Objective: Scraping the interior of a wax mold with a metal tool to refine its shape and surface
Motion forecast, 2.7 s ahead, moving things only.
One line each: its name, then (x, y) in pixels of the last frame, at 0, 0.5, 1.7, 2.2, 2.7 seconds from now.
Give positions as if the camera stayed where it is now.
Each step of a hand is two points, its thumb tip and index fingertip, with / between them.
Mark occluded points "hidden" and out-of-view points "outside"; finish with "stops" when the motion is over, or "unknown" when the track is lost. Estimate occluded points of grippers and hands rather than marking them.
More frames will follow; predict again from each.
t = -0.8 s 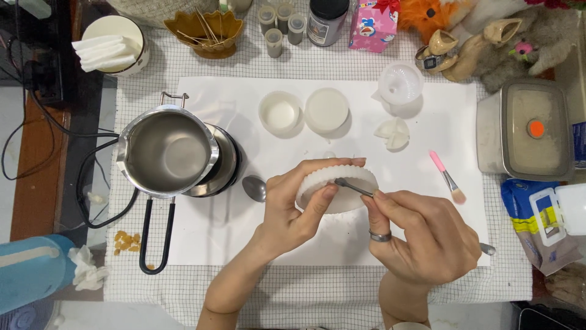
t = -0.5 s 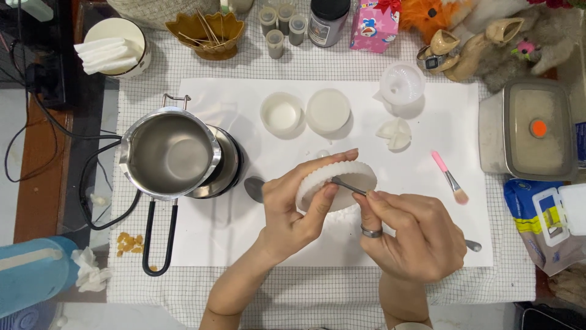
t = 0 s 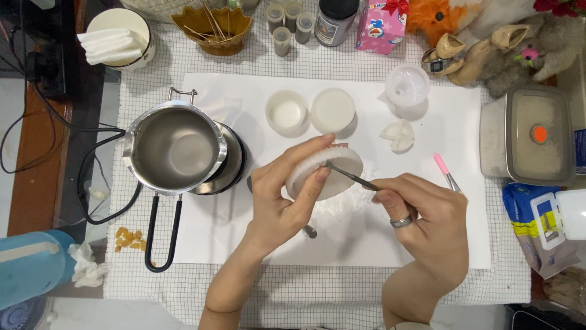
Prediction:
round white fluted wax mold: (325, 173) (329, 178) (329, 174) (337, 174) (335, 156)
thin metal scraping tool: (385, 192) (395, 190) (392, 199) (389, 200) (367, 188)
left hand: (326, 169)/(328, 139) (333, 171)/(341, 149) (316, 166)/(334, 148) (328, 166)/(341, 154) (327, 160)/(333, 132)
right hand: (380, 188)/(372, 186) (391, 178)/(394, 188) (387, 191)/(392, 202) (388, 191)/(391, 205) (382, 192)/(367, 198)

